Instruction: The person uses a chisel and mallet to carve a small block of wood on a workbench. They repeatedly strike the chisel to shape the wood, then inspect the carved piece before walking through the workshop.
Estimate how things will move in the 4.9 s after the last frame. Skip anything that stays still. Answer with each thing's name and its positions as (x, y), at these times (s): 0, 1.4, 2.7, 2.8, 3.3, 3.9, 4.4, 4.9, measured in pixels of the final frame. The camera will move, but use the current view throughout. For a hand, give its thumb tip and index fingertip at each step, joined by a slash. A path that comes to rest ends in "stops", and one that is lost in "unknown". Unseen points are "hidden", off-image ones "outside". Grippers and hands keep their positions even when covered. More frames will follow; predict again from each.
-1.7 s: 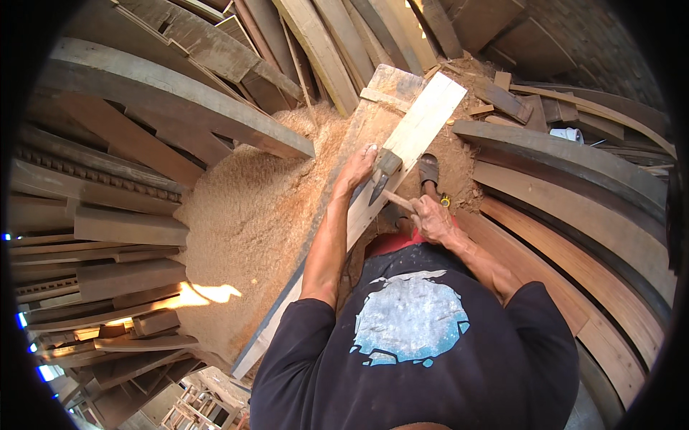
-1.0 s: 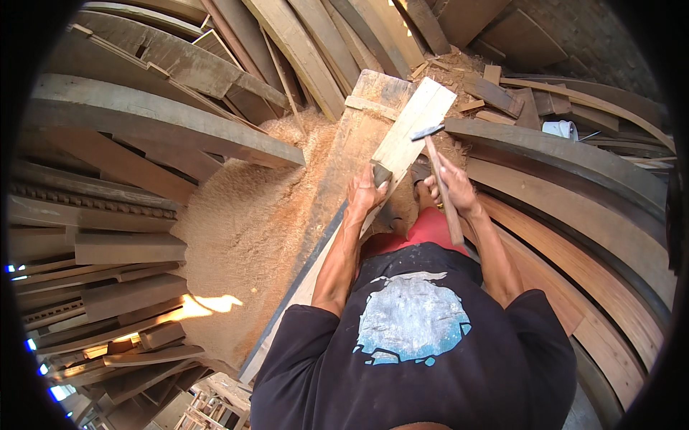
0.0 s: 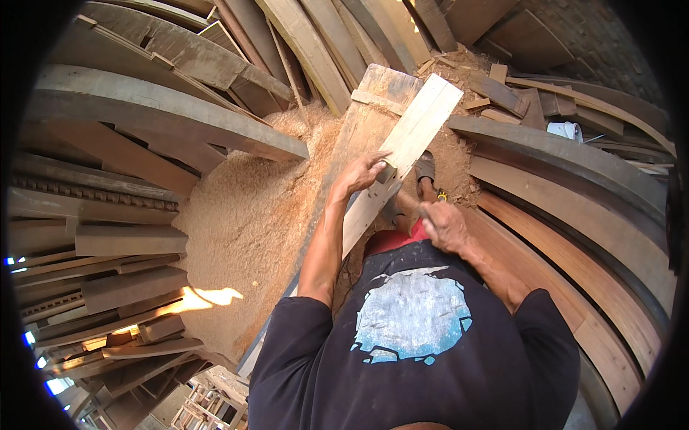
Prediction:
wooden-handled hammer: (415, 206) (418, 174) (396, 209) (406, 214) (421, 172) (409, 220) (397, 205) (434, 188)
small wooden block: (384, 172) (383, 170) (387, 170) (386, 167) (384, 168) (385, 173) (384, 164) (354, 166)
left hand: (384, 167)/(387, 152) (384, 184)/(373, 166) (388, 163)/(386, 153) (389, 166)/(382, 153) (385, 183)/(372, 167) (383, 171)/(385, 159) (388, 166)/(386, 154) (349, 169)/(344, 170)
right hand: (426, 222)/(424, 208) (426, 164)/(420, 156) (408, 219)/(406, 210) (417, 221)/(412, 210) (424, 171)/(415, 168) (423, 228)/(421, 219) (404, 219)/(403, 208) (438, 204)/(439, 196)

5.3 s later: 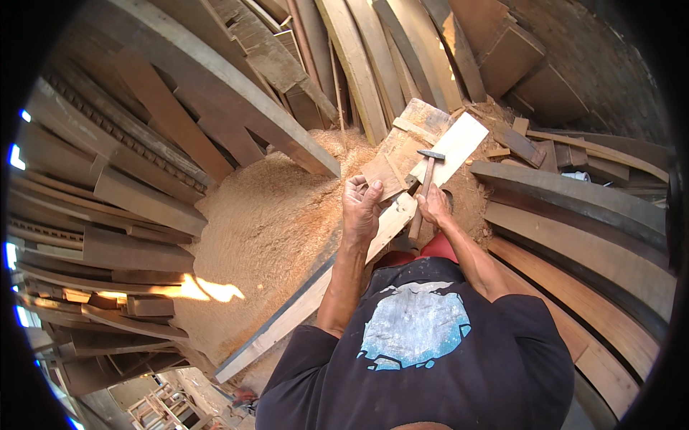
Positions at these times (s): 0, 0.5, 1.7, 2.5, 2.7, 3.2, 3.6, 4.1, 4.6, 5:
wooden-handled hammer: (426, 181) (430, 167) (430, 167) (430, 167) (430, 167) (430, 167) (430, 167) (430, 167) (430, 167) hidden
small wooden block: (382, 177) (385, 213) (363, 207) (360, 206) (357, 210) (341, 219) (313, 251) (327, 286) (337, 344) (336, 384)
left hand: (376, 184)/(367, 176) (365, 203)/(390, 206) (341, 205)/(364, 196) (338, 206)/(362, 197) (336, 210)/(358, 197) (324, 225)/(333, 203) (317, 264)/(300, 252) (338, 292)/(318, 291) (344, 348)/(331, 347) (342, 392)/(335, 386)
right hand: (421, 197)/(431, 187) (397, 222)/(385, 187) (382, 211)/(374, 212) (378, 209)/(370, 210) (378, 212)/(369, 214) (396, 190)/(393, 189) (393, 207)/(397, 199) (412, 180)/(419, 179) (398, 196)/(398, 193) (355, 319)/(353, 320)

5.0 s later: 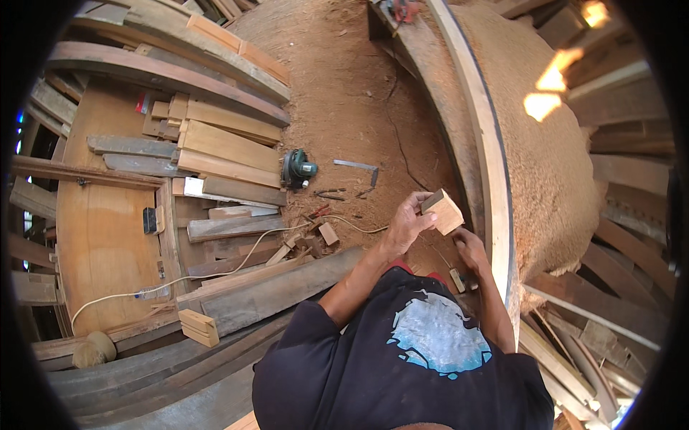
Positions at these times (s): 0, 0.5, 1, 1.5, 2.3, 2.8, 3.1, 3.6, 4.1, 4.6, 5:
small wooden block: (442, 212) (346, 169) (336, 110) (330, 103) (318, 33) (300, 6) outside outside outside outside outside
left hand: (433, 216)/(433, 197) (337, 174)/(334, 160) (325, 108)/(330, 106) (322, 100)/(327, 100) (308, 29)/(310, 35) (296, 2)/(297, 8) outside outside outside outside outside
right hand: (457, 244)/(453, 234) (375, 203)/(370, 198) (444, 191)/(444, 195) (349, 66)/(348, 67) (294, 31)/(296, 31) (280, 4)/(282, 3) outside outside outside outside outside

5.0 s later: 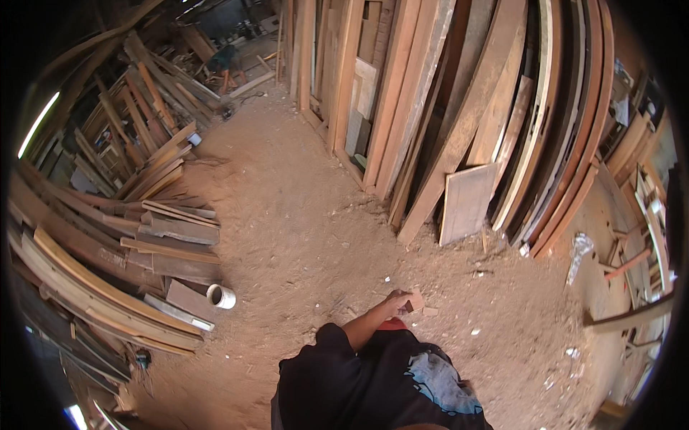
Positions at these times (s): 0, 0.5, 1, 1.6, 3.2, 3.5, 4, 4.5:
small wooden block: (413, 302) (464, 281) (553, 257) (572, 249) (592, 191) (607, 160) (599, 118) (588, 103)
left hand: (416, 295)/(414, 296) (473, 271)/(472, 273) (556, 253)/(551, 253) (571, 243)/(570, 246) (593, 189)/(590, 190) (606, 155)/(605, 158) (598, 115)/(597, 116) (585, 100)/(586, 101)
right hand: (462, 377)/(459, 382) (532, 304)/(531, 304) (498, 382)/(498, 385) (619, 272)/(617, 273) (606, 192)/(605, 194) (602, 212)/(602, 215) (600, 173)/(599, 174) (593, 159)/(593, 160)

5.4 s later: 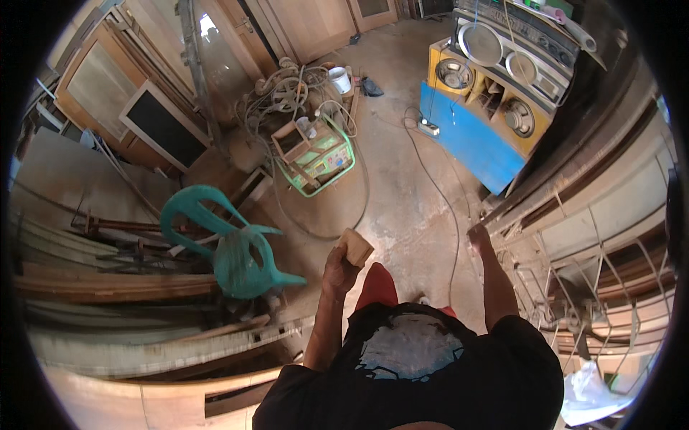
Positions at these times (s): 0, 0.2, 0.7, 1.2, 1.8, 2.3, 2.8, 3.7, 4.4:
small wooden block: (355, 247) (346, 204) (350, 95) (342, 48) (354, 15) (377, 10) (406, 3) (465, 4) (525, 13)
left hand: (339, 243)/(351, 236) (334, 197)/(342, 195) (343, 87)/(350, 91) (335, 43)/(340, 46) (350, 11)/(354, 15) (375, 7)/(377, 10) outside/(407, 2) (464, 1)/(465, 4) (522, 11)/(526, 14)
right hand: (470, 228)/(471, 231) (440, 180)/(439, 184) (443, 222)/(446, 224) (411, 97)/(414, 101) (415, 96)/(416, 100) (424, 70)/(426, 72) (442, 39)/(442, 43) (493, 41)/(493, 44) (514, 60)/(514, 60)

